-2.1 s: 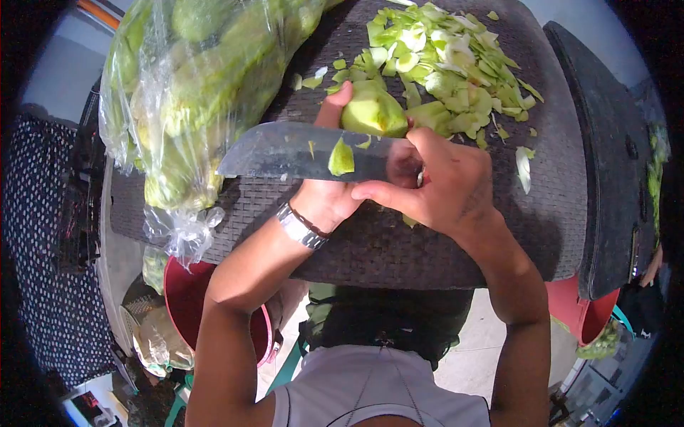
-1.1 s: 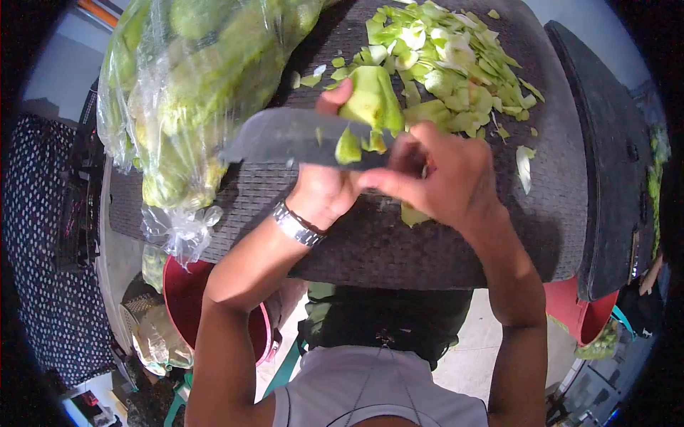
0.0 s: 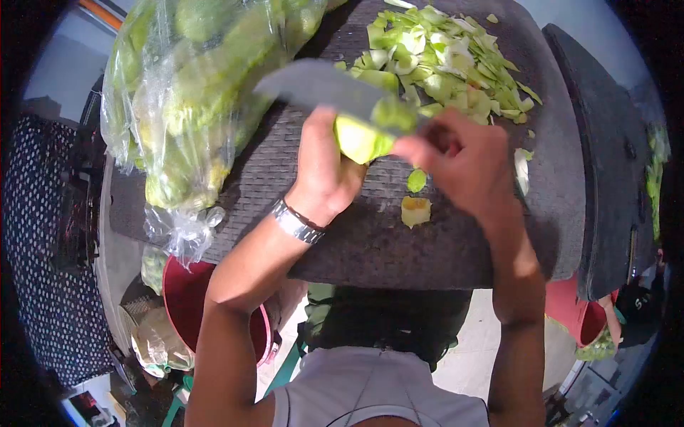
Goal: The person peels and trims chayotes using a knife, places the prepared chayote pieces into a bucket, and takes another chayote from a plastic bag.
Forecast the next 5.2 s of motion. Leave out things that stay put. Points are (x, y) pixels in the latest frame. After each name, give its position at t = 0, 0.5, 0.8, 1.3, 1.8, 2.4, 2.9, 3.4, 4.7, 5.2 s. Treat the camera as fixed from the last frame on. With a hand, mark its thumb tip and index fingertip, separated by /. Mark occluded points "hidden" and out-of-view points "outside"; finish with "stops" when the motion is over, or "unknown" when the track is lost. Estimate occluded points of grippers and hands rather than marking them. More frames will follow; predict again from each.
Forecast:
large knife with red-brown handle: (358, 99) (423, 58) (352, 134) (431, 53) (464, 66) (351, 151) (400, 64) (385, 93) (401, 91) (451, 74)
peeled chayote: (366, 123) (375, 122) (382, 110) (373, 120) (379, 123) (377, 110) (370, 119) (373, 132) (370, 124) (373, 121)
left hand: (332, 83)/(371, 84) (349, 81)/(394, 91) (350, 88)/(382, 90) (345, 80)/(387, 86) (364, 88)/(394, 92) (357, 89)/(396, 94) (344, 84)/(389, 91) (347, 93)/(391, 97) (342, 83)/(392, 92) (348, 79)/(386, 88)
right hand: (391, 151)/(435, 145) (436, 104)/(465, 115) (379, 178)/(429, 161) (444, 94)/(462, 122) (450, 91)/(468, 112) (377, 195)/(423, 160) (414, 130)/(453, 127) (417, 142)/(454, 127) (420, 129)/(453, 130) (460, 82)/(452, 123)

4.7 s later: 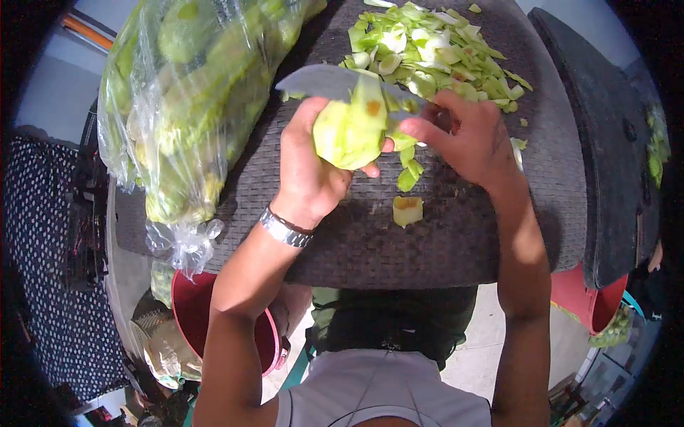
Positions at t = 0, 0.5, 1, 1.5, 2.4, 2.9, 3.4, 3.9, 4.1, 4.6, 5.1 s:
large knife with red-brown handle: (379, 92) (428, 70) (329, 147) (330, 147) (342, 127) (334, 130) (399, 55) (327, 164) (329, 159) (395, 55) (396, 76)
peeled chayote: (351, 128) (354, 125) (353, 110) (354, 109) (366, 105) (369, 105) (361, 125) (348, 118) (355, 115) (349, 122) (363, 133)
left hand: (320, 91)/(370, 94) (325, 87)/(365, 90) (326, 90)/(377, 96) (330, 92)/(375, 95) (315, 96)/(357, 89) (329, 98)/(359, 92) (333, 92)/(373, 99) (321, 89)/(367, 110) (328, 90)/(376, 113) (326, 95)/(374, 97) (348, 101)/(374, 103)
right hand: (401, 129)/(438, 126) (435, 76)/(435, 119) (360, 183)/(401, 157) (359, 181)/(403, 153) (371, 165)/(415, 145) (369, 170)/(404, 140) (427, 97)/(450, 105) (353, 194)/(393, 168) (358, 191)/(399, 161) (416, 93)/(447, 115) (429, 83)/(453, 111)

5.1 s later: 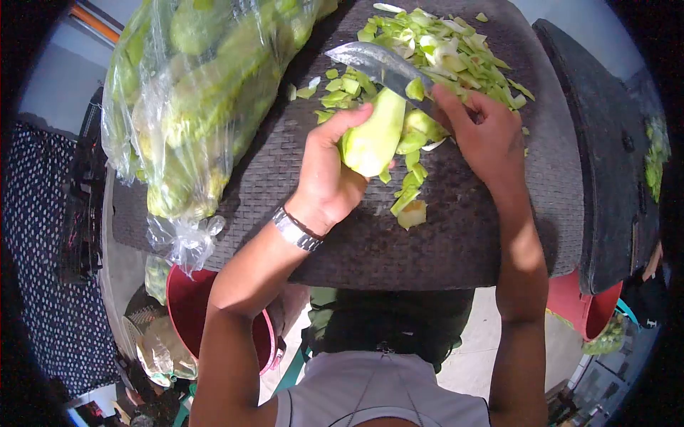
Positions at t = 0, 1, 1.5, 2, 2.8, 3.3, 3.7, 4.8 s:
large knife with red-brown handle: (406, 81) (422, 90) (440, 74) (471, 84) (435, 190) (430, 193) (425, 196) (415, 190)
peeled chayote: (373, 135) (360, 132) (360, 124) (358, 128) (403, 175) (409, 183) (409, 198) (401, 210)
left hand: (360, 103)/(384, 106) (342, 100)/(381, 104) (340, 93)/(380, 102) (339, 98)/(387, 86) (364, 128)/(392, 126) (386, 138)/(410, 134) (394, 140)/(420, 142) (367, 198)/(382, 214)
right hand: (439, 89)/(459, 118) (451, 89)/(483, 124) (472, 76)/(473, 116) (486, 64)/(465, 131) (442, 252)/(425, 203) (434, 252)/(434, 201) (435, 259)/(424, 210) (444, 246)/(450, 250)

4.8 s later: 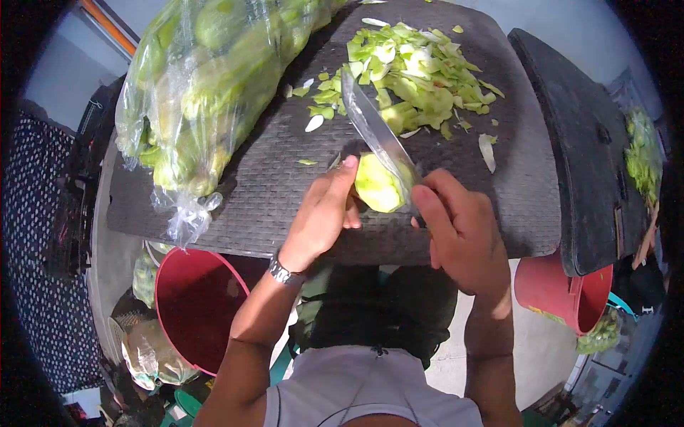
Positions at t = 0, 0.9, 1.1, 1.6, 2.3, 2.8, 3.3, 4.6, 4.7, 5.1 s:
large knife with red-brown handle: (390, 149) (373, 131) (372, 129) (395, 163) (389, 162) (386, 166) (390, 154) (463, 76) (441, 100) (452, 87)
peeled chayote: (382, 181) (370, 161) (371, 161) (379, 175) (378, 143) (377, 132) (342, 171) (348, 94) (347, 92) (349, 75)
left hand: (351, 169)/(365, 190) (376, 194)/(349, 168) (376, 194)/(349, 169) (412, 136)/(402, 86) (390, 164)/(388, 120) (391, 152)/(396, 106) (340, 181)/(326, 131) (338, 73)/(358, 78) (337, 70)/(357, 76) (350, 65)/(364, 65)
right hand: (417, 194)/(425, 203) (401, 177)/(409, 175) (401, 176)/(411, 174) (418, 189)/(413, 148) (397, 192)/(406, 179) (395, 191)/(403, 168) (397, 181)/(401, 190) (441, 105)/(468, 82) (423, 132)/(446, 101) (446, 105)/(465, 97)

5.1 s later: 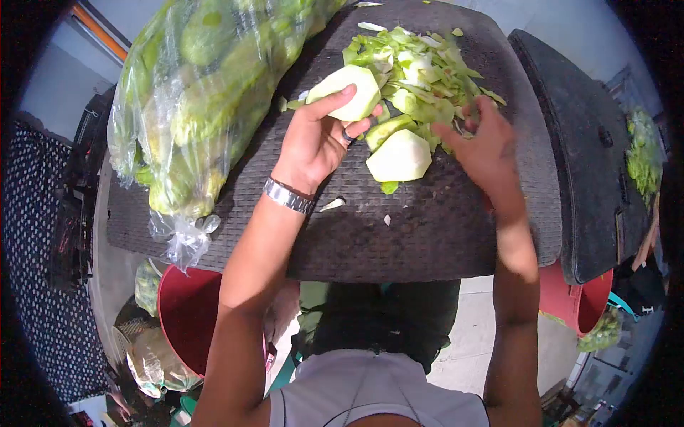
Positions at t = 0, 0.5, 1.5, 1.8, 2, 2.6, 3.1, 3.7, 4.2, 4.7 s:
large knife with red-brown handle: (454, 101) (415, 83) (378, 118) (382, 115) (466, 72) (458, 100) (463, 111) (454, 112) (467, 108) (458, 137)
peeled chayote: (345, 94) (371, 107) (394, 127) (397, 129) (399, 134) (391, 175) (431, 255) (450, 265) (407, 130) (378, 108)
left hand: (346, 82)/(361, 80) (368, 101)/(373, 96) (406, 148)/(408, 141) (411, 149)/(407, 144) (422, 150)/(410, 137) (380, 120)/(382, 113) (438, 219)/(441, 191) (436, 280)/(461, 243) (411, 153)/(415, 123) (347, 89)/(386, 87)
right hand: (447, 121)/(467, 111) (404, 108)/(433, 113) (395, 148)/(414, 112) (399, 143)/(421, 117) (461, 91)/(463, 93) (470, 84)/(436, 109) (470, 79)/(436, 107) (447, 93)/(428, 114) (467, 86)/(438, 106) (453, 137)/(452, 107)

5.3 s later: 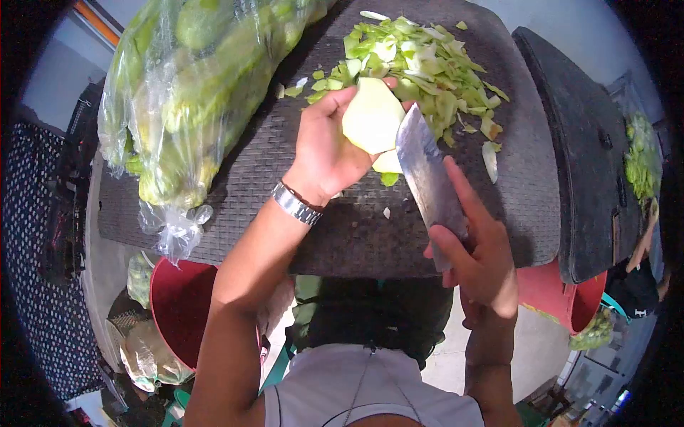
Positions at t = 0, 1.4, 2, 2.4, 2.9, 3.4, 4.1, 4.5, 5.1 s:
large knife with red-brown handle: (438, 203) (419, 207) (398, 193) (383, 194) (377, 180) (375, 175) (445, 176) (456, 157) (421, 82)
peeled chayote: (373, 116) (385, 137) (358, 117) (345, 113) (355, 117) (364, 121) (353, 116) (380, 112) (335, 91)
left hand: (346, 79)/(394, 78) (381, 97)/(419, 112) (325, 78)/(370, 85) (302, 77)/(349, 81) (310, 83)/(358, 88) (330, 87)/(361, 89) (335, 82)/(363, 82) (380, 102)/(399, 91) (314, 66)/(349, 59)
right hand: (441, 235)/(450, 166) (426, 236)/(426, 177) (426, 255)/(406, 197) (417, 260)/(395, 199) (406, 252)/(388, 187) (398, 245)/(386, 175) (442, 208)/(452, 166) (452, 183)/(459, 158) (413, 128)/(445, 91)

